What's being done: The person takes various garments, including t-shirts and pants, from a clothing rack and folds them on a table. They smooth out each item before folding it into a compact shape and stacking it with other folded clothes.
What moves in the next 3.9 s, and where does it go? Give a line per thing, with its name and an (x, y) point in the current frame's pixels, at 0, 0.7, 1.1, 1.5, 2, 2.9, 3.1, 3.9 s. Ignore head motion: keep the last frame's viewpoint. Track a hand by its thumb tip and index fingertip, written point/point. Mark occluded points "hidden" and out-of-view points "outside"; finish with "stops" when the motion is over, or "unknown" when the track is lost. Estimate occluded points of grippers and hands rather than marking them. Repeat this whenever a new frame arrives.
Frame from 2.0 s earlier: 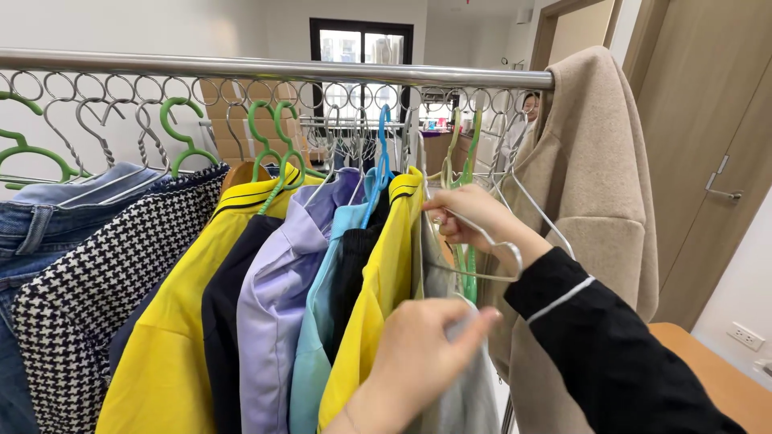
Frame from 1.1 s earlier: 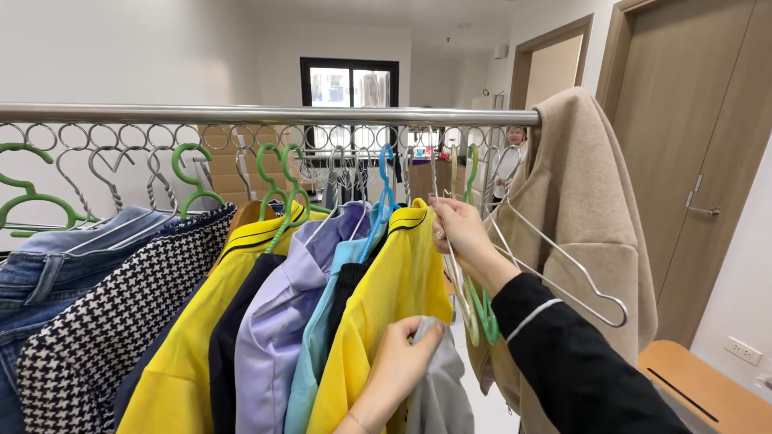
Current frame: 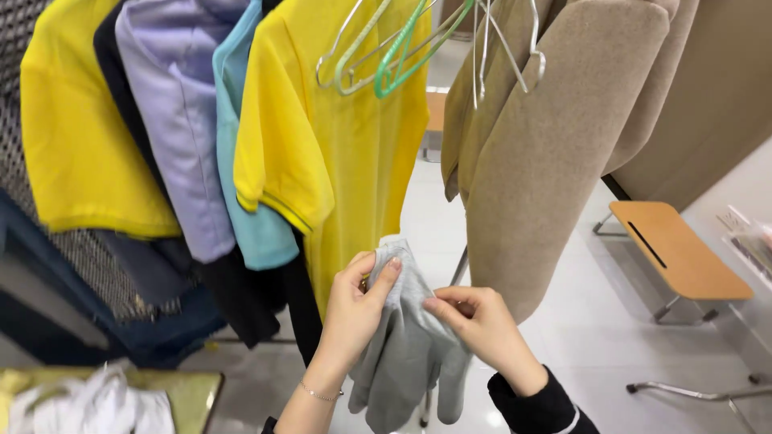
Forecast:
gray t-shirt: (404, 344) outside outside outside hidden hidden outside outside
left hand: (397, 261)/(407, 272) outside outside unknown
right hand: (425, 304)/(425, 312) outside outside outside outside outside outside outside

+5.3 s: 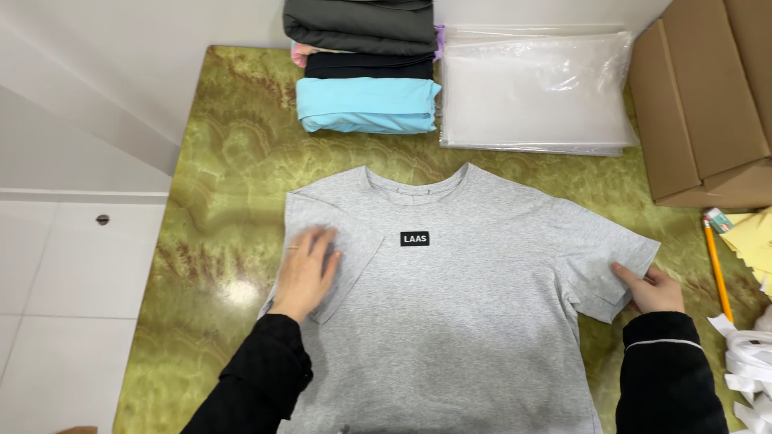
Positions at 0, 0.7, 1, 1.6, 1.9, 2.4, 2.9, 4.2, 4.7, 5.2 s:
gray t-shirt: (428, 307) (422, 296) (419, 300) (417, 307) (416, 323) (414, 321) (417, 325) (417, 359) (420, 374) (422, 397)
left hand: (338, 252)/(333, 231) (297, 226)/(277, 204) (304, 215)/(290, 209) (273, 229)/(283, 218) (271, 241)/(283, 228) (298, 241)/(297, 227) (292, 272)/(284, 260) (272, 313)/(277, 302) (290, 332)/(291, 307) (287, 377)/(270, 375)
right hand: (613, 264)/(622, 269) (509, 251)/(512, 240) (529, 208)/(545, 198) (568, 228)/(564, 225) (562, 228)/(560, 215) (519, 239)/(519, 221) (540, 266)/(540, 258) (551, 299)/(546, 289) (544, 322)/(540, 274) (557, 371)/(561, 358)

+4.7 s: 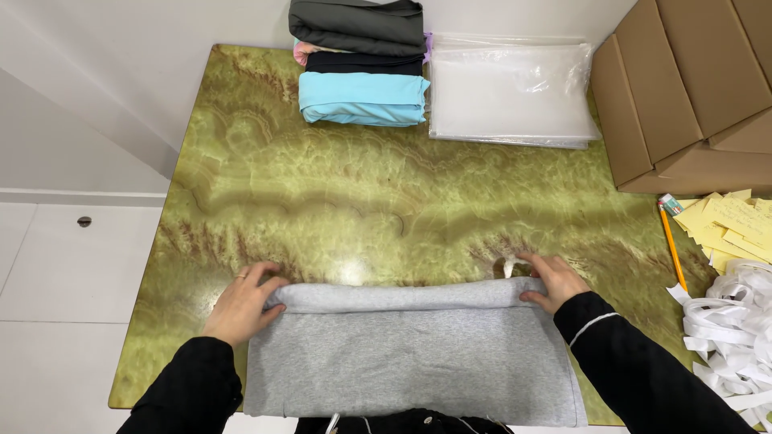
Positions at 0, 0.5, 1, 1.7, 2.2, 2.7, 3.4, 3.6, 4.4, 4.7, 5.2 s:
gray t-shirt: (408, 347) (410, 366) (409, 354) (410, 353) (411, 367) (410, 367) (407, 349) (406, 347) (427, 350) (412, 351) (505, 322)
left hand: (284, 309)/(285, 285) (281, 350)/(264, 348) (268, 333)/(271, 314) (274, 322)/(272, 307) (282, 349)/(281, 321) (286, 362)/(273, 359) (291, 365)/(271, 358) (298, 360)/(295, 322) (317, 376)/(283, 364) (329, 364)/(318, 361) (531, 345)/(527, 332)
right hand: (521, 300)/(516, 256) (533, 341)/(537, 330) (537, 316)/(540, 302) (529, 309)/(529, 289) (523, 340)/(523, 302) (530, 348)/(533, 333) (524, 346)/(532, 335) (518, 335)/(520, 310) (472, 361)/(467, 340) (434, 337)/(424, 333) (472, 337)/(449, 340)

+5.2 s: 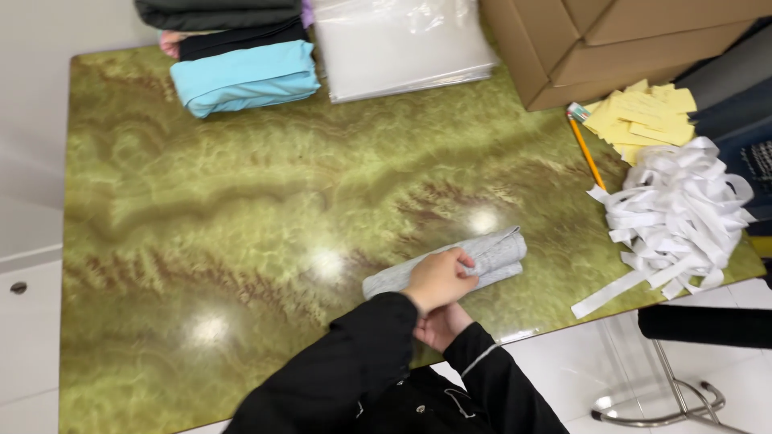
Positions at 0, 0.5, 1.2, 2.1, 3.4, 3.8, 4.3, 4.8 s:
gray t-shirt: (452, 265) (450, 259) (297, 165) (236, 23) (236, 23) (236, 23) hidden hidden
left hand: (474, 280)/(471, 269) (394, 294)/(414, 269) (224, 192)/(243, 164) (185, 38)/(171, 17) (360, 416)/(359, 375) outside/(753, 415) outside unknown
right hand: (430, 288)/(409, 298) (516, 219)/(516, 230) (361, 148)/(365, 155) (341, 8)/(346, 8) outside outside unknown

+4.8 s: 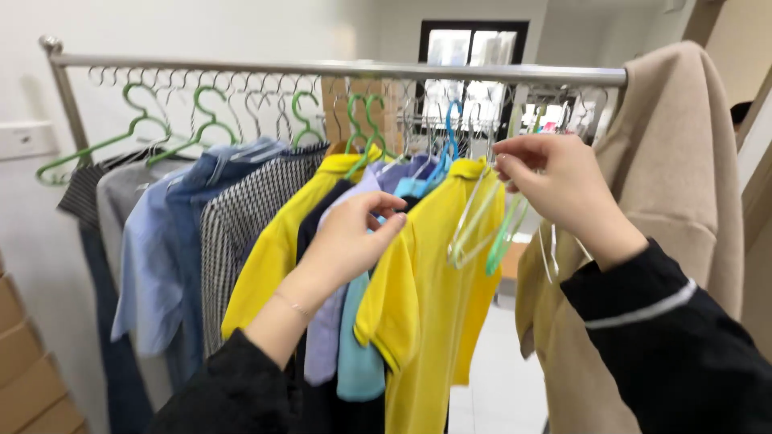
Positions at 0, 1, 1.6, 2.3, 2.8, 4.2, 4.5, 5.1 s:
yellow polo shirt: (432, 295) (464, 276) (462, 272) (466, 305) (449, 315) outside outside outside
silver metal hanger: (468, 145) (468, 145) (476, 230) (475, 198) (476, 209) hidden hidden hidden
left hand: (400, 218)/(402, 205) (470, 162)/(463, 196) (464, 283)/(460, 299) (473, 265)/(477, 275) (461, 264)/(462, 267) outside outside unknown
right hand: (500, 163)/(494, 152) (469, 160)/(476, 167) (461, 180)/(474, 174) (468, 147)/(484, 161) (474, 150)/(481, 156) outside outside outside

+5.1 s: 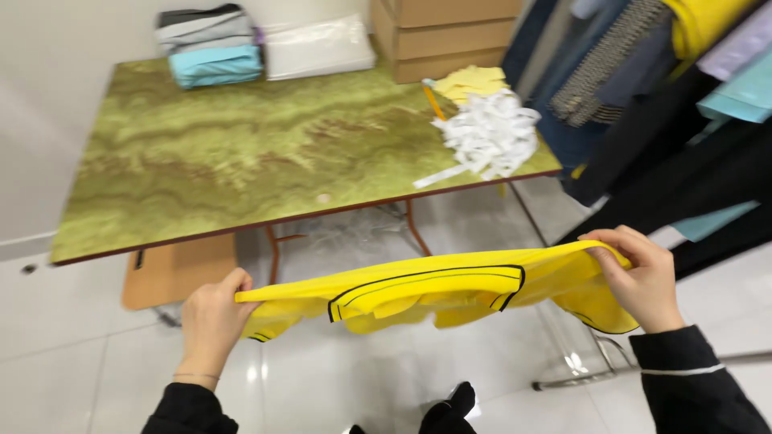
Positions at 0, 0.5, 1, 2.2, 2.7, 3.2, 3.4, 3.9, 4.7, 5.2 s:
yellow polo shirt: (434, 295) (306, 286) (253, 121) (284, 152) (287, 156) (290, 166) (286, 160) (296, 156) (285, 157) (285, 154)
left hand: (257, 300)/(241, 298) (62, 268)/(52, 274) (53, 67)/(41, 69) (172, 154)/(168, 163) (160, 158)/(161, 159) (155, 163)/(154, 175) (159, 135)/(154, 139) (245, 143)/(235, 139) (215, 136)/(213, 143) (210, 129)/(214, 136)
right hand: (597, 244)/(585, 240) (469, 181)/(476, 183) (405, 26)/(411, 26) (390, 127)/(399, 135) (409, 126)/(416, 129) (404, 134)/(412, 135) (406, 136)/(413, 138) (394, 116)/(402, 112) (339, 122)/(346, 120) (336, 129)/(339, 125)

